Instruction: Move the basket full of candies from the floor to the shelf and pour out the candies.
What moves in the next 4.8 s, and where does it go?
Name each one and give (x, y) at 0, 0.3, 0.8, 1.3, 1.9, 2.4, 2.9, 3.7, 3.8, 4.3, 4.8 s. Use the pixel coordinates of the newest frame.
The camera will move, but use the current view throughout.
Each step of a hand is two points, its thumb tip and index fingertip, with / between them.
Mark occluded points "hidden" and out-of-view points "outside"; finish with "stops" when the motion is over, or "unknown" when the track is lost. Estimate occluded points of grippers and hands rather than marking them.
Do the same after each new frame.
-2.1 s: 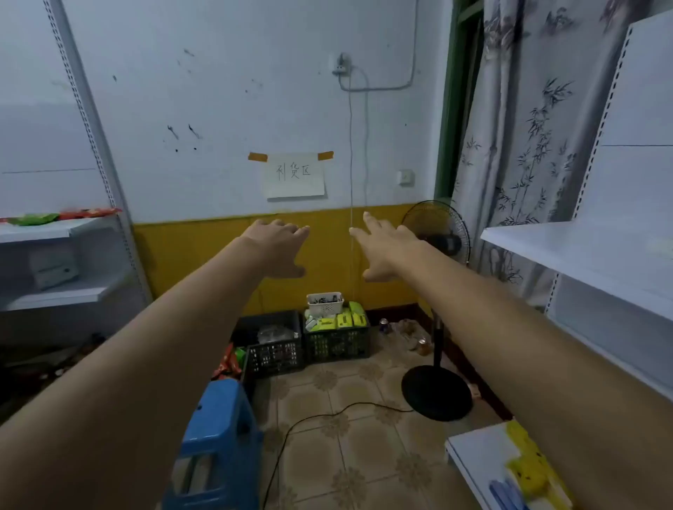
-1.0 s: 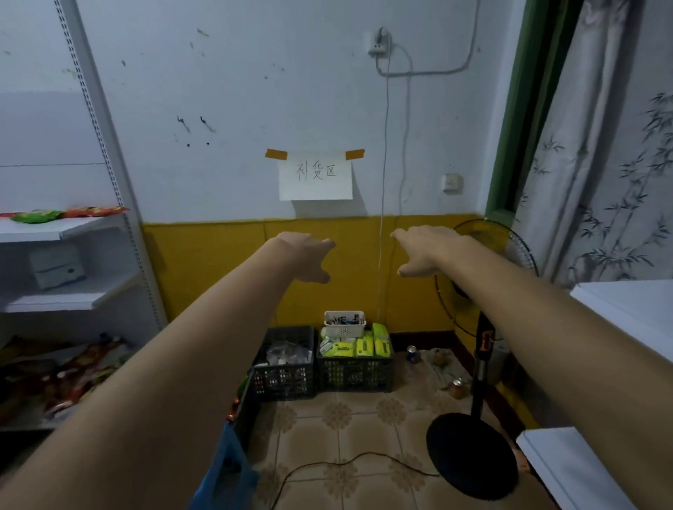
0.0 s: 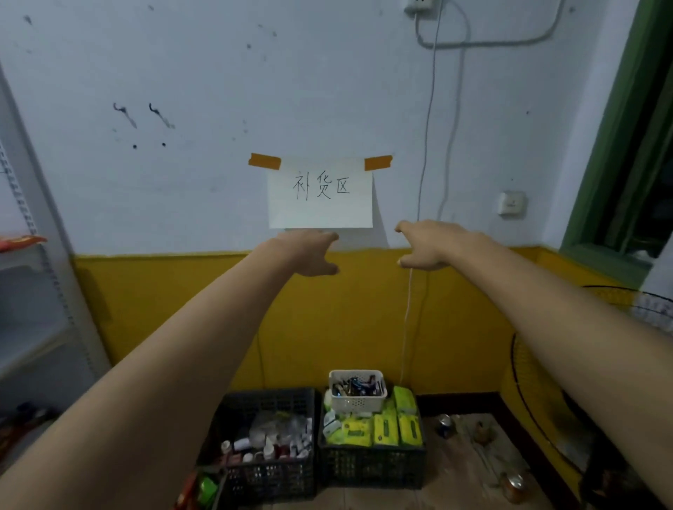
white perforated plastic basket: (357, 390) (357, 390) (357, 390) (357, 390) (357, 389) (369, 374) (393, 355) (381, 409) (381, 416) outside outside
pile of assorted wrapped candies: (357, 386) (357, 386) (357, 386) (357, 386) (356, 388) (369, 370) (392, 350) (382, 401) (382, 408) outside outside
left hand: (338, 267)/(335, 230) (343, 267)/(343, 241) (349, 302)/(344, 294) (340, 365)/(329, 366) (339, 387)/(332, 387) (357, 359)/(350, 364) (381, 342)/(367, 349) (388, 373)/(384, 393) (395, 385)/(394, 400) outside outside
right hand: (398, 262)/(397, 226) (390, 252)/(391, 229) (383, 300)/(382, 295) (382, 373)/(390, 372) (373, 380)/(379, 390) (388, 362)/(396, 387) (411, 341)/(424, 360) (396, 413)/(383, 442) (394, 426)/(382, 445) outside outside

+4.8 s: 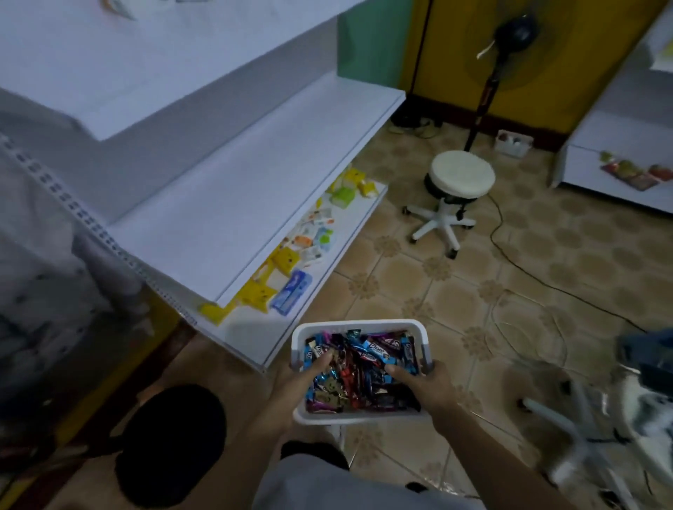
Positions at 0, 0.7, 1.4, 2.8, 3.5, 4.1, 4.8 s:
white perforated plastic basket: (361, 371) (443, 240) (497, 154) (386, 76) (371, 93) (369, 99) (362, 95)
pile of assorted wrapped candies: (361, 370) (442, 241) (497, 155) (387, 79) (370, 93) (367, 97) (360, 93)
left hand: (333, 352)/(315, 351) (423, 217)/(419, 227) (477, 146)/(472, 151) (381, 72)/(375, 89) (363, 101)/(355, 108) (360, 108)/(353, 115) (350, 101)/(352, 105)
right hand: (386, 371)/(395, 367) (469, 241)/(470, 253) (511, 152)/(530, 157) (382, 60)/(383, 70) (368, 79)/(372, 81) (366, 82)/(372, 79) (358, 81)/(364, 82)

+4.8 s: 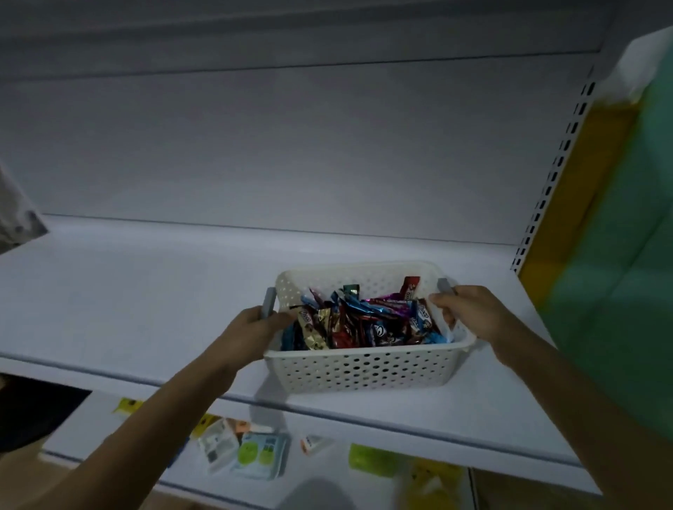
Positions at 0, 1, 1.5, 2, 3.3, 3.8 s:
white perforated plastic basket: (366, 328) (286, 265) (303, 253) (305, 267) (308, 263) (307, 253)
pile of assorted wrapped candies: (363, 320) (298, 275) (310, 260) (310, 310) (302, 304) (303, 292)
left hand: (294, 308)/(290, 319) (252, 268)/(245, 268) (255, 246)/(265, 252) (260, 264)/(262, 267) (342, 359)/(330, 287) (326, 329)/(299, 268)
right hand: (429, 297)/(439, 313) (382, 259)/(396, 271) (385, 270)/(392, 269) (382, 297)/(379, 300) (394, 237)/(430, 260) (366, 223)/(392, 232)

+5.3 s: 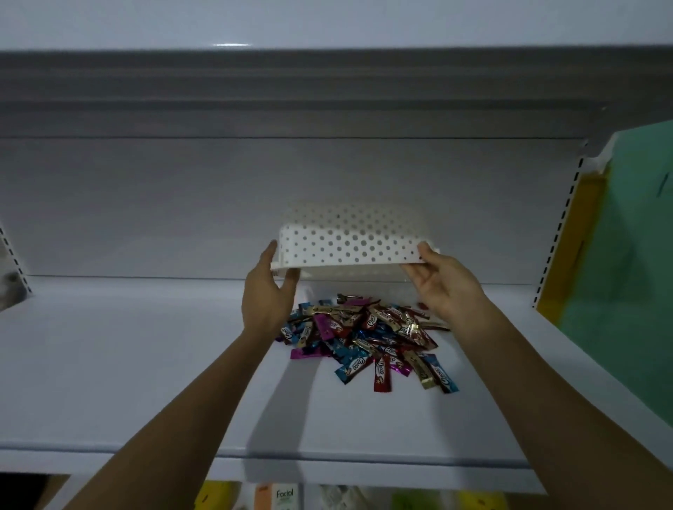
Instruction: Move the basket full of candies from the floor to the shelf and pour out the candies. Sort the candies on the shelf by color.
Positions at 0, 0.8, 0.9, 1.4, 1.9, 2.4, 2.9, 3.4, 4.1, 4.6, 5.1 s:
white perforated plastic basket: (355, 242) (466, 289) (508, 290) (544, 338) (541, 331) (542, 325) stops
left hand: (295, 262)/(272, 240) (392, 276)/(366, 266) (459, 292)/(409, 273) (536, 323)/(511, 319) (523, 302)/(484, 293) (400, 361)/(399, 343) (359, 402)/(333, 358) (294, 346)/(271, 317) (286, 357)/(291, 333) (268, 343)/(284, 331) (275, 342)/(276, 338)
right hand: (415, 246)/(413, 246) (523, 329)/(533, 320) (536, 350)/(550, 340) (590, 343)/(609, 374) (599, 340)/(596, 366) (442, 381)/(446, 376) (395, 399)/(403, 365) (308, 352)/(324, 325) (324, 349)/(329, 330) (325, 351)/(334, 333) (329, 356)/(331, 342)

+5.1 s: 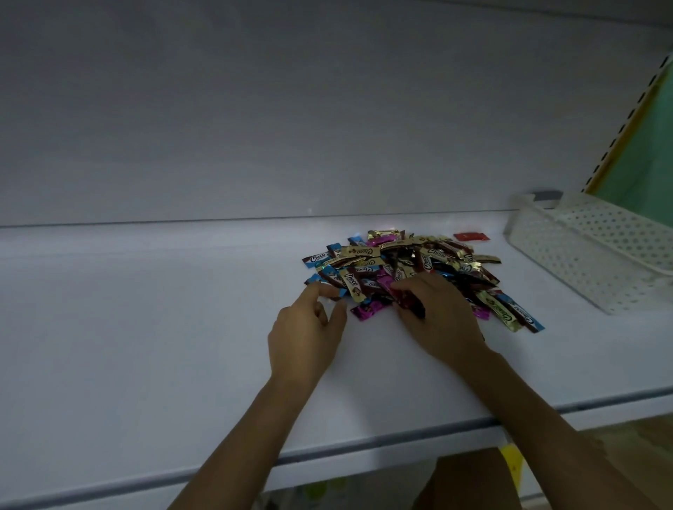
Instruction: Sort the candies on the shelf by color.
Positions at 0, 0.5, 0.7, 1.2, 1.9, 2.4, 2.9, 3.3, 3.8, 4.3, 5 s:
pink wrapped candy: hidden hidden hidden hidden hidden (326, 262) (265, 298) (199, 289) (192, 252) stops
blue wrapped candy: hidden hidden hidden hidden (305, 301) (293, 287) (156, 291) (126, 294) (136, 283) (194, 259) (150, 270)
small bunch of gold wrapped candies: hidden hidden hidden (272, 282) (288, 292) (299, 299) (154, 278) (114, 276) (101, 287) (111, 292) (55, 291)
left hand: (339, 298)/(336, 293) (370, 271)/(344, 256) (361, 286)/(350, 266) (288, 265)/(290, 275) (286, 258)/(307, 270) (297, 269)/(303, 272) (160, 273)/(163, 277) (121, 272)/(128, 272) (136, 266)/(139, 278) (130, 278)/(139, 282) (68, 284)/(76, 275)
right hand: (399, 306)/(395, 289) (387, 304)/(391, 282) (390, 294)/(392, 279) (355, 240)/(355, 233) (300, 288)/(295, 276) (333, 263)/(320, 260) (261, 293)/(252, 288) (207, 272)/(208, 265) (166, 256)/(153, 259) (190, 271)/(184, 269) (117, 323)/(111, 299)

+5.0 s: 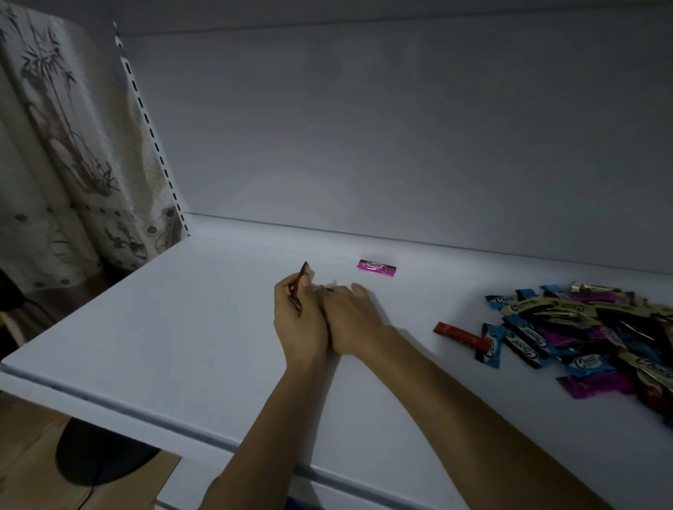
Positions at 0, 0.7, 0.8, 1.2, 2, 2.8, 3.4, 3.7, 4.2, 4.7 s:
blue wrapped candy: (349, 278) (313, 280) stops
small bunch of gold wrapped candies: (299, 285) (351, 299) (354, 300) (365, 311) (249, 333) (219, 328) (278, 317) (268, 327) stops
red wrapped candy: (462, 336) (462, 336) (462, 336) (462, 336) (462, 336) (462, 336) (462, 336) (449, 329) hidden hidden
left hand: (301, 279)/(305, 273) (333, 285)/(345, 272) (335, 281)/(358, 279) (379, 304)/(380, 318) (251, 326)/(261, 334) (174, 285)/(225, 289) (288, 350)/(284, 315) (443, 356)/(417, 305) (604, 396)/(561, 302) (603, 351)/(598, 330)
right hand: (316, 318)/(312, 295) (399, 286)/(397, 289) (392, 289)/(390, 289) (383, 296)/(385, 296) (263, 309)/(259, 299) (210, 353)/(223, 330) (296, 318)/(290, 300) (440, 342)/(433, 325) (599, 344)/(588, 325) (628, 339)/(616, 328)

